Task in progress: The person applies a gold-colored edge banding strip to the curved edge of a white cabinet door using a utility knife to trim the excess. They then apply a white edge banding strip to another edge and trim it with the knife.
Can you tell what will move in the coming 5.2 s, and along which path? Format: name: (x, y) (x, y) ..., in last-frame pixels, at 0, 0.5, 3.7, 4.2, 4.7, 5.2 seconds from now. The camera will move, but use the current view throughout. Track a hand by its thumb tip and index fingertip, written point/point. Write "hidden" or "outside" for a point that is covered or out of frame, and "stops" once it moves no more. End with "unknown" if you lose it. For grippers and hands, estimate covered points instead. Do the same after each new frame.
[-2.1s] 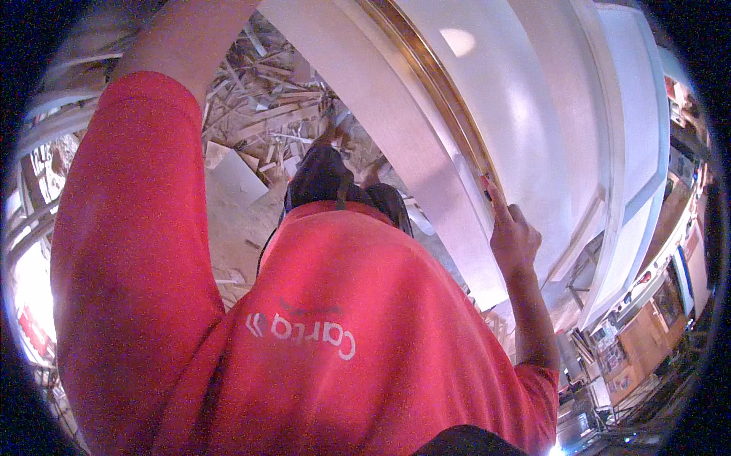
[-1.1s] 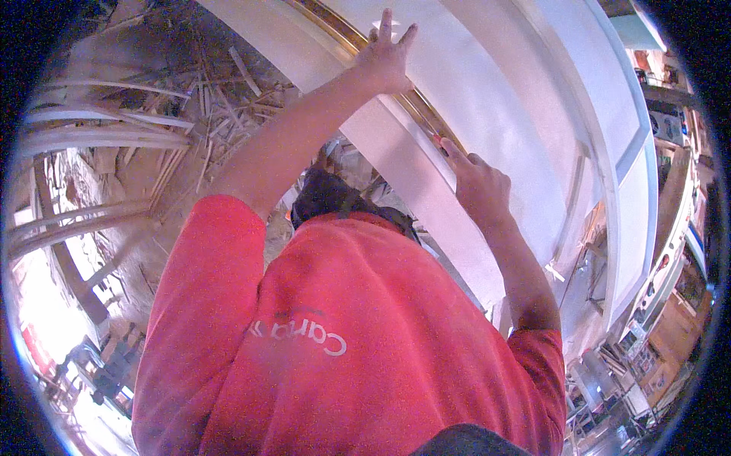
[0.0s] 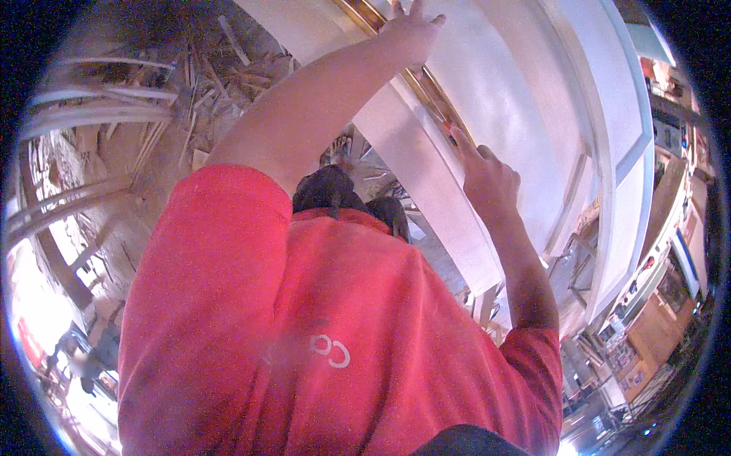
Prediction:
red utility knife: (452, 135) (465, 162) (514, 335) (547, 215) (540, 211) (540, 211)
white edge banding strip: (416, 109) (416, 109) (416, 109) (416, 109) (416, 109) (416, 129)
right hand: (471, 158)/(457, 129) (487, 187)/(472, 157) (521, 348)/(519, 333) (538, 226)/(538, 226) (489, 270)/(494, 255) (501, 272)/(500, 269)

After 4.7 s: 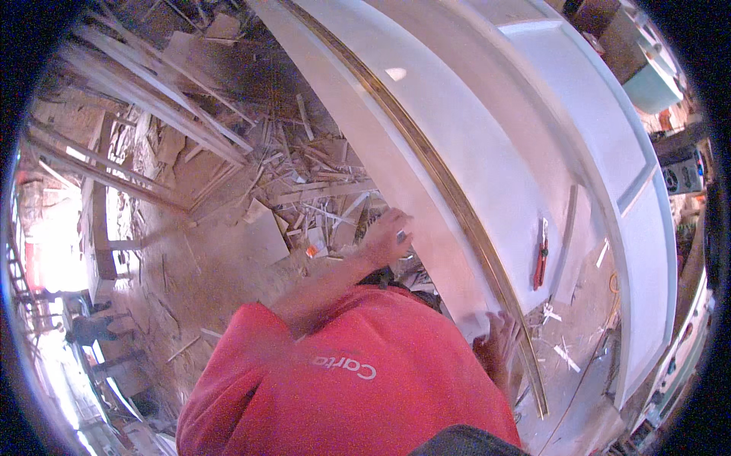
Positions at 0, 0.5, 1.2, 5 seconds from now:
white edge banding strip: (436, 205) (436, 209) (426, 204) (606, 408)
left hand: (411, 236)/(409, 219) (424, 241)/(419, 230) (399, 144)/(412, 146) unknown
right hand: (488, 329)/(494, 312) (503, 333)/(501, 328) (509, 386)/(518, 379) (610, 428)/(609, 427)

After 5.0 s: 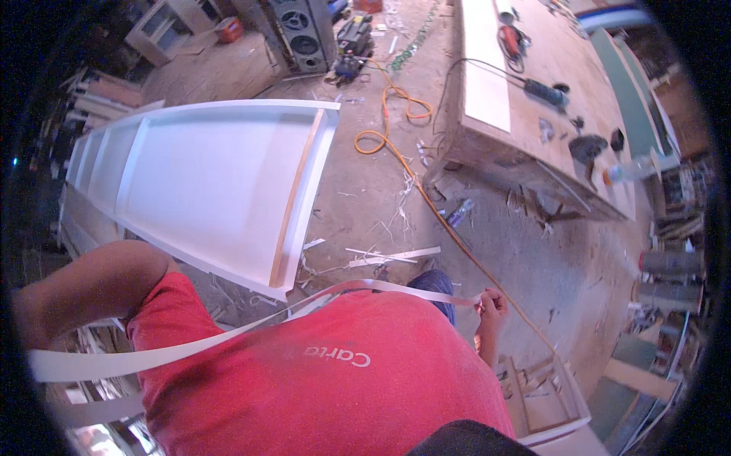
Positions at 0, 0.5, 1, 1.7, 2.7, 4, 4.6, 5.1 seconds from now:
white edge banding strip: (308, 302) (336, 266) (265, 129) (264, 153) (220, 198) (323, 69) (329, 39) (326, 80)
right hand: (485, 293)/(486, 289) (485, 159)/(482, 161) (417, 121)/(416, 123) (359, 94)/(358, 95) (386, 125)/(383, 122) (373, 32)/(372, 32) (372, 10)/(371, 12) (295, 17)/(293, 20)

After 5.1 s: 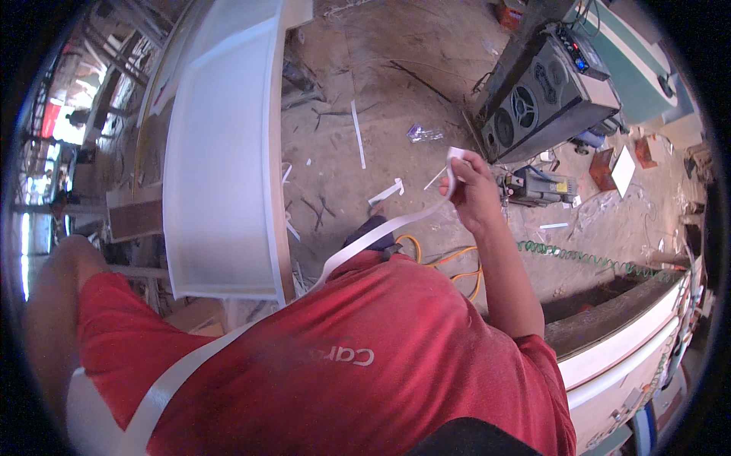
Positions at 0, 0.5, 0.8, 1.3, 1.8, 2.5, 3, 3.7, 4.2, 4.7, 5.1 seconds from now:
white edge banding strip: (257, 325) outside outside outside outside outside outside outside stops
right hand: (454, 162)/(454, 155) (454, 85)/(456, 81) (468, 63)/(470, 60) outside outside outside outside outside outside stops

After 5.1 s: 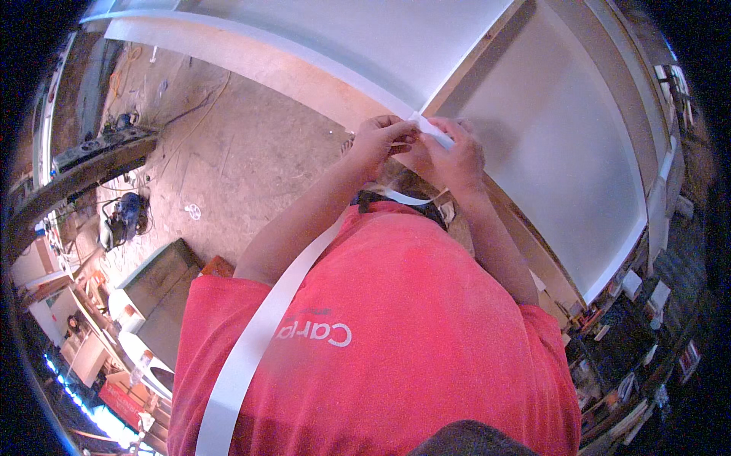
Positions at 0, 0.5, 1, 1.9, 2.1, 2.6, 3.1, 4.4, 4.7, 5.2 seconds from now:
white edge banding strip: (303, 264) (303, 261) (302, 261) (314, 247) (315, 247) (317, 254) (320, 243) (370, 244) (374, 221) (435, 270)
left hand: (410, 123)/(410, 130) (409, 122)/(411, 131) (410, 117)/(409, 131) (404, 116)/(402, 127) (404, 117)/(403, 128) (418, 132)/(412, 143) (397, 111)/(400, 131) (410, 121)/(404, 133) (411, 121)/(404, 134) (449, 184)/(440, 181)
right hand: (428, 137)/(434, 122) (428, 137)/(432, 124) (427, 137)/(431, 122) (449, 151)/(454, 146) (449, 150)/(453, 146) (451, 150)/(456, 147) (444, 149)/(454, 145) (496, 198)/(498, 192) (495, 198)/(498, 193) (532, 234)/(529, 243)

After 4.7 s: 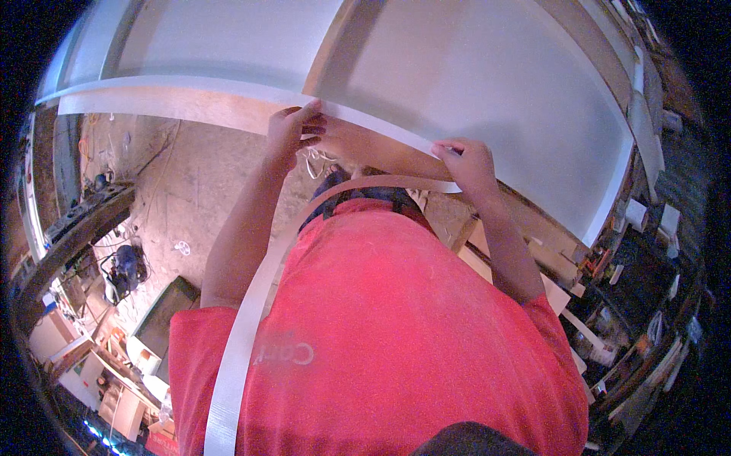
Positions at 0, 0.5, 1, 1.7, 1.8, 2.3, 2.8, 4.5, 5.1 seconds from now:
white edge banding strip: (308, 211) (393, 246) (500, 262) (578, 288) (575, 290) (562, 308) (557, 296) (557, 272) (558, 267)
left hand: (316, 102)/(318, 116) (345, 148)/(347, 149) (505, 261)/(506, 240) (524, 423)/(528, 409) (508, 425)/(511, 414) (471, 381)/(453, 384) (537, 300)/(538, 289) (561, 294)/(556, 267) (564, 283)/(559, 259)
right hand: (435, 151)/(440, 145) (493, 180)/(495, 191) (537, 208)/(532, 215) (575, 212)/(566, 216) (575, 215)/(566, 219) (584, 248)/(578, 255) (566, 254)/(565, 257) (561, 229)/(558, 224) (562, 232)/(567, 229)

